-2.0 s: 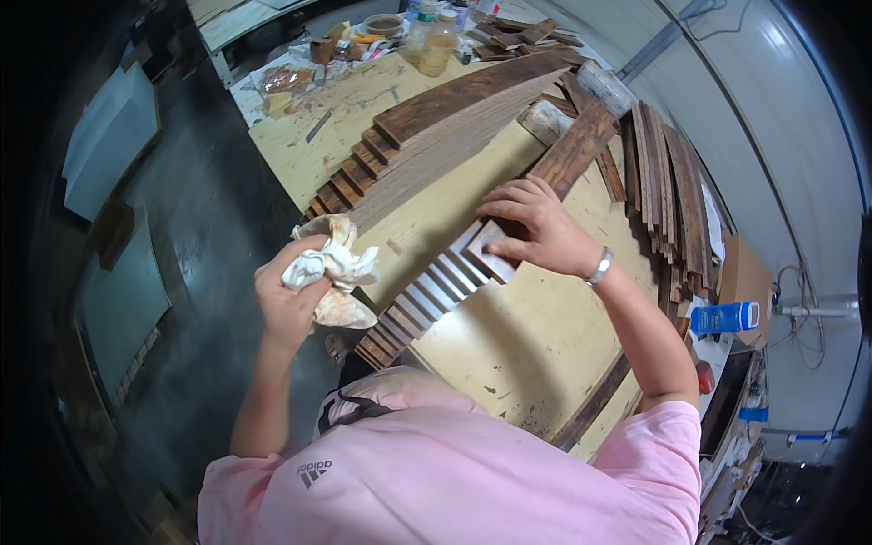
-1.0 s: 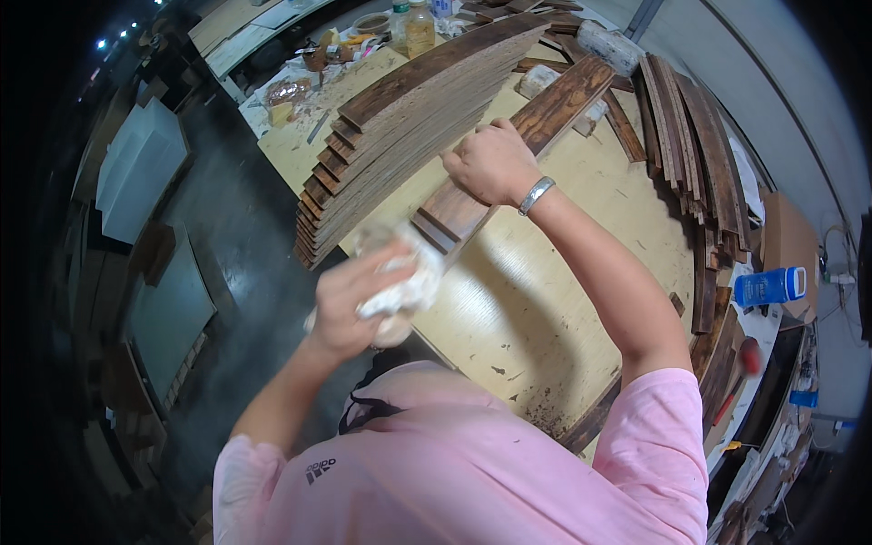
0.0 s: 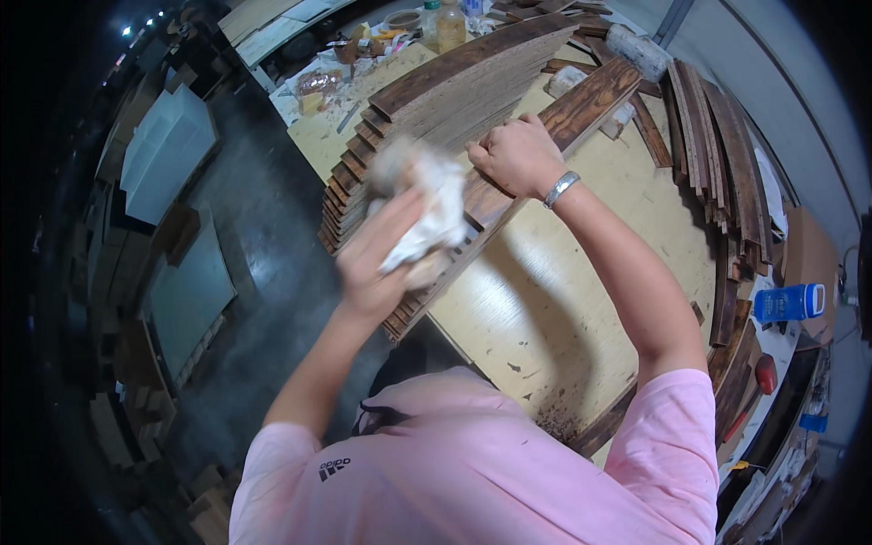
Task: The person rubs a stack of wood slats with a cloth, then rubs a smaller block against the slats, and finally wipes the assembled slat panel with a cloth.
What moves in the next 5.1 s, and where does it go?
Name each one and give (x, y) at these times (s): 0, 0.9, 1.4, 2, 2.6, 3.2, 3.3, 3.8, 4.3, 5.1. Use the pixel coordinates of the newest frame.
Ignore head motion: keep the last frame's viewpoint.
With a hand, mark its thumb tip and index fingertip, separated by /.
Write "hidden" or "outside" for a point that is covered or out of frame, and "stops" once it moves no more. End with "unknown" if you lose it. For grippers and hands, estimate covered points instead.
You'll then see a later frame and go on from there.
stained white cloth: (420, 204) (368, 321) (335, 328) (356, 281) (374, 268) (348, 322) (338, 320) (340, 334) (371, 294) (286, 124)
stack of dark wood slats: (511, 177) (497, 195) (497, 170) (526, 156) (533, 149) (525, 154) (517, 157) (489, 200) (498, 208) (491, 189)
left hand: (423, 242)/(424, 205) (373, 338)/(368, 313) (333, 352)/(330, 329) (348, 295)/(337, 261) (365, 313)/(368, 288) (353, 347)/(360, 334) (325, 325)/(331, 312) (338, 340)/(339, 317) (385, 327)/(372, 296) (277, 143)/(248, 115)
right hand: (473, 146)/(495, 164) (473, 146)/(498, 164) (456, 151)/(481, 165) (441, 165)/(462, 178) (439, 167)/(458, 180) (441, 165)/(465, 181) (439, 164)/(462, 177) (467, 154)/(493, 172) (484, 155)/(507, 165) (464, 161)/(489, 177)

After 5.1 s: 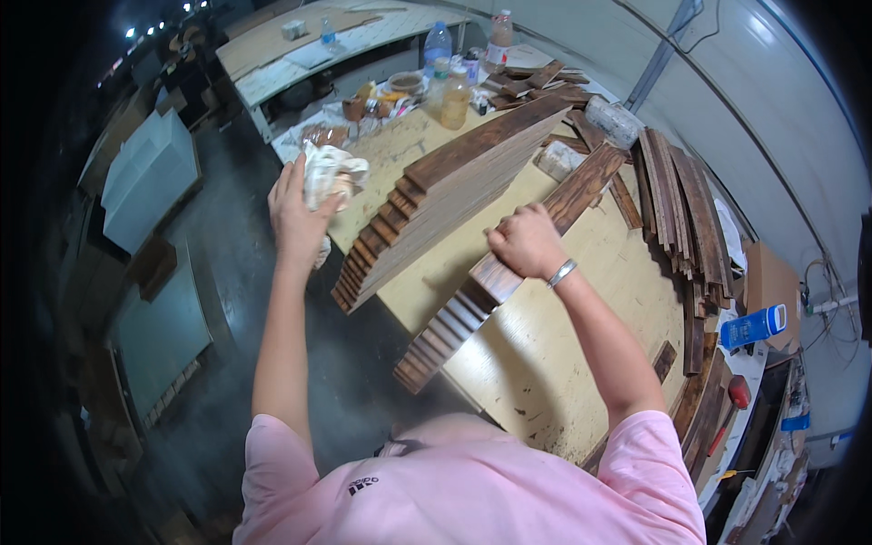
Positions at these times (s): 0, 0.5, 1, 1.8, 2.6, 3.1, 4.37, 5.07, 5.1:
stained white cloth: (331, 177) (419, 156) hidden hidden hidden hidden hidden hidden hidden
stack of dark wood slats: (511, 259) (542, 229) (549, 223) (543, 237) (535, 234) (519, 259) (545, 320) (562, 302) (563, 303)
left hand: (322, 195)/(299, 160) (511, 281)/(506, 218) (477, 273)/(490, 229) (373, 301)/(383, 264) (477, 243)/(468, 203) (470, 236)/(472, 257) (481, 350)/(469, 331) (538, 279)/(520, 254) (542, 276)/(524, 250)
right hand: (492, 234)/(509, 248) (586, 218)/(590, 208) (603, 194)/(587, 198) (570, 242)/(576, 229) (548, 231)/(555, 240) (529, 239)/(537, 237) (576, 353)/(563, 341) (537, 346)/(528, 330) (537, 341)/(530, 326)

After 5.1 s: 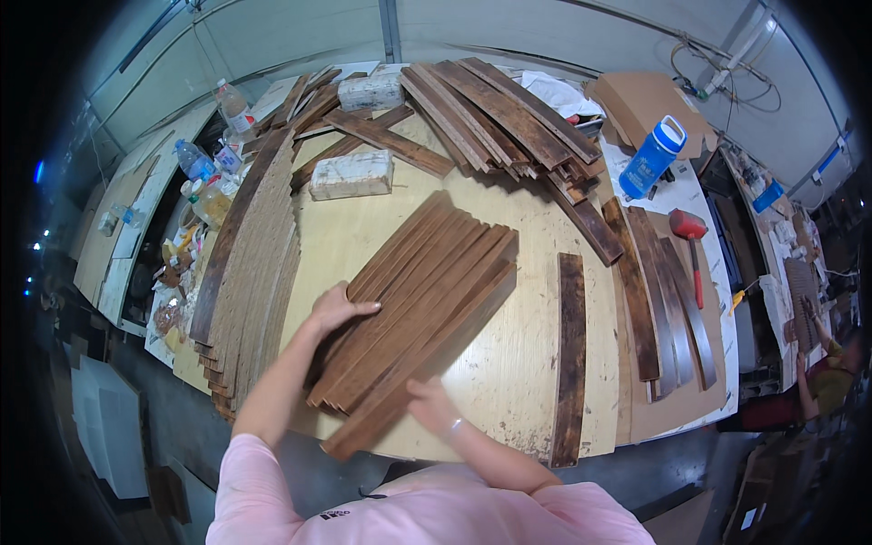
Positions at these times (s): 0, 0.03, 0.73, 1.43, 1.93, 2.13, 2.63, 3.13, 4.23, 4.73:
stack of dark wood slats: (413, 311) (414, 311) (403, 265) (405, 265) (411, 263) (409, 259) (401, 262) (402, 253) (404, 244) (404, 244)
stack of dark wood slats: (248, 266) (248, 266) (248, 266) (248, 266) (248, 266) (248, 266) (248, 266) (248, 266) (269, 315) (255, 336)
left hand: (376, 308)/(353, 293) (378, 302)/(354, 286) (403, 228)/(378, 199) (325, 253)/(300, 234) (343, 242)/(323, 212) (338, 263)/(322, 232) (314, 326)/(280, 303) (332, 309)/(307, 275) (256, 407)/(274, 407) (261, 409)/(278, 415)
right hand: (408, 379)/(398, 363) (404, 375)/(396, 359) (332, 335)/(331, 373) (491, 191)/(498, 184) (501, 200)/(503, 196) (499, 193)/(503, 188) (517, 269)/(524, 256) (512, 253)/(528, 241) (219, 308)/(242, 287) (207, 389)/(249, 349)

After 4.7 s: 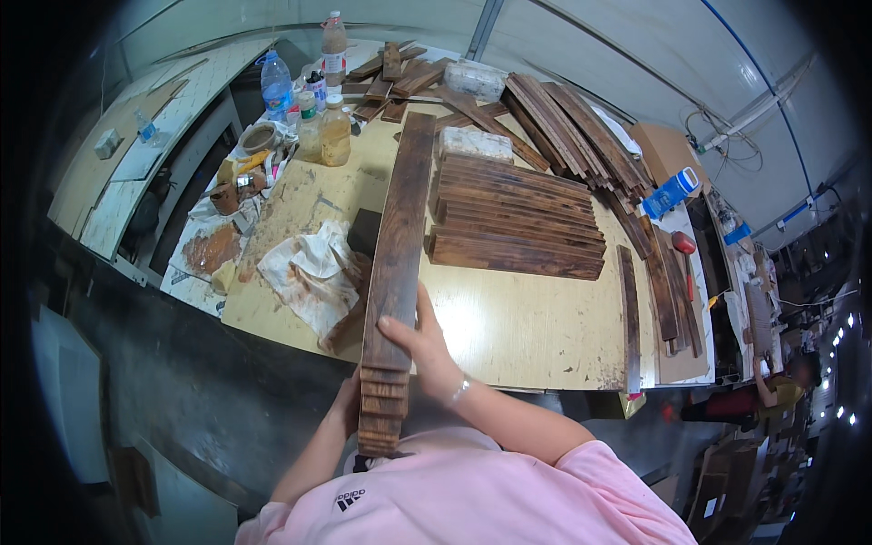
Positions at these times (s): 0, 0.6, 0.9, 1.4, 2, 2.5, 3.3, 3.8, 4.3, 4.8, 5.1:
stack of dark wood slats: (395, 272) (394, 285) (389, 291) (485, 321) (515, 327) (524, 317) (542, 327) (515, 322) (498, 309) stops
gray sanding block: (364, 232) (364, 232) (364, 232) (364, 232) (364, 232) (364, 232) (364, 232) (364, 232) (364, 232) (364, 232) (353, 208)
left hand: (368, 362)/(390, 368) (367, 357)/(390, 358) (353, 360)/(378, 365) (413, 334)/(410, 347) (496, 304)/(467, 275) (521, 301)/(529, 264) (519, 357)/(533, 345) (446, 363)/(421, 311) (409, 341)/(366, 300) (367, 292)/(348, 271) (349, 255)/(347, 223)
right hand: (383, 321)/(414, 281) (385, 326)/(416, 291) (390, 337)/(418, 296) (488, 374)/(498, 339) (510, 369)/(504, 351) (483, 345)/(463, 363) (568, 395)/(580, 393) (588, 371)/(613, 337) (581, 354)/(602, 328) (622, 317)/(622, 304) (625, 232)/(610, 232)

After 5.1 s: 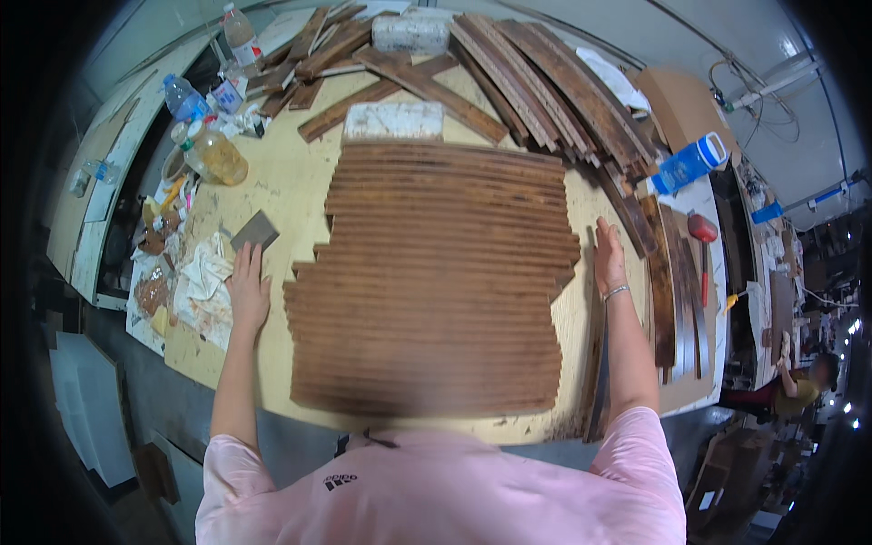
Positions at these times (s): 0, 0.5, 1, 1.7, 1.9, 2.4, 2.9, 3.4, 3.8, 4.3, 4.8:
stack of dark wood slats: (450, 204) (443, 210) (414, 213) (402, 203) (403, 204) (400, 200) stops
stack of dark wood slats: (425, 341) (425, 341) (425, 341) (425, 341) (425, 341) (425, 341) (425, 341) (410, 347) (407, 346) (402, 335) (396, 325)
gray sanding block: (255, 233) (223, 238) stops
left hand: (265, 279)/(256, 246) (322, 181)/(315, 170) (276, 191)/(274, 184) (279, 235)/(268, 221) (306, 233)/(281, 194) (339, 208)/(323, 167) (262, 313)/(258, 291) (285, 267)/(285, 251) (271, 333)/(256, 304) (277, 345)/(256, 325) (257, 227)/(265, 223)
right hand: (618, 232)/(602, 225) (557, 176)/(556, 168) (543, 180)/(539, 177) (513, 222)/(526, 219) (495, 210)/(529, 180) (455, 189)/(486, 153) (571, 357)/(577, 331) (535, 309)/(545, 285) (544, 351)/(559, 316) (485, 392)/(538, 339) (570, 259)/(557, 250)

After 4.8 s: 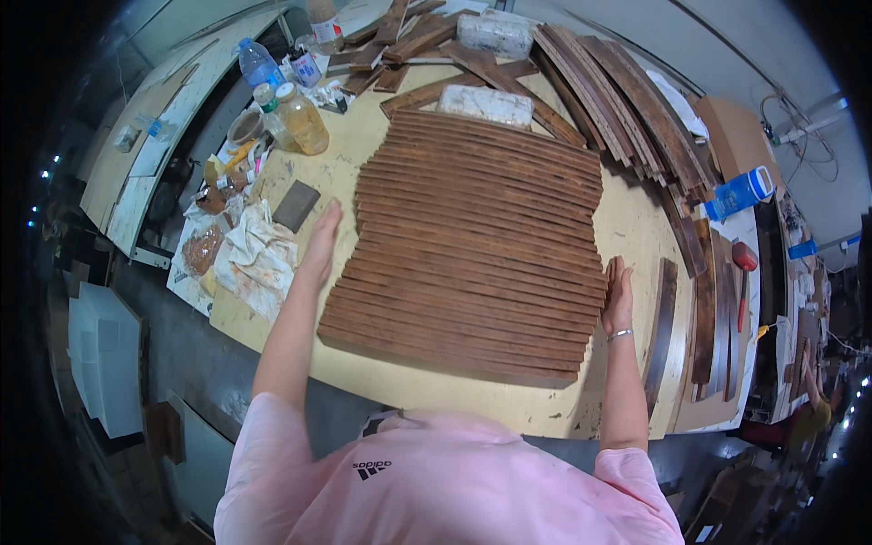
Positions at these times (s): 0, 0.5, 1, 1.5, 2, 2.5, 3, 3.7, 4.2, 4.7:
stained white cloth: (255, 256) (255, 256) (255, 256) (255, 256) (255, 256) (274, 271) (291, 235) (314, 187) stops
small stained yellow sponge: (208, 282) (208, 282) (208, 282) (208, 282) (208, 282) (208, 282) (208, 282) (214, 279) (260, 241) (458, 305)
left hand: (333, 202)/(336, 200) (384, 170)/(365, 152) (445, 147)/(429, 112) (383, 181)/(378, 147) (211, 249)/(209, 241) (268, 262)/(253, 242) (287, 230)/(285, 220) (218, 278)/(207, 268) (244, 247)/(260, 236) (445, 307)/(437, 286)
right hand: (629, 265)/(615, 256) (587, 243)/(614, 224) (545, 180)/(574, 157) (545, 214)/(566, 172) (531, 233)/(544, 194) (534, 229)/(546, 192) (535, 230)/(548, 194) (537, 231)/(549, 195) (527, 232)/(546, 193) (544, 389)/(590, 334)

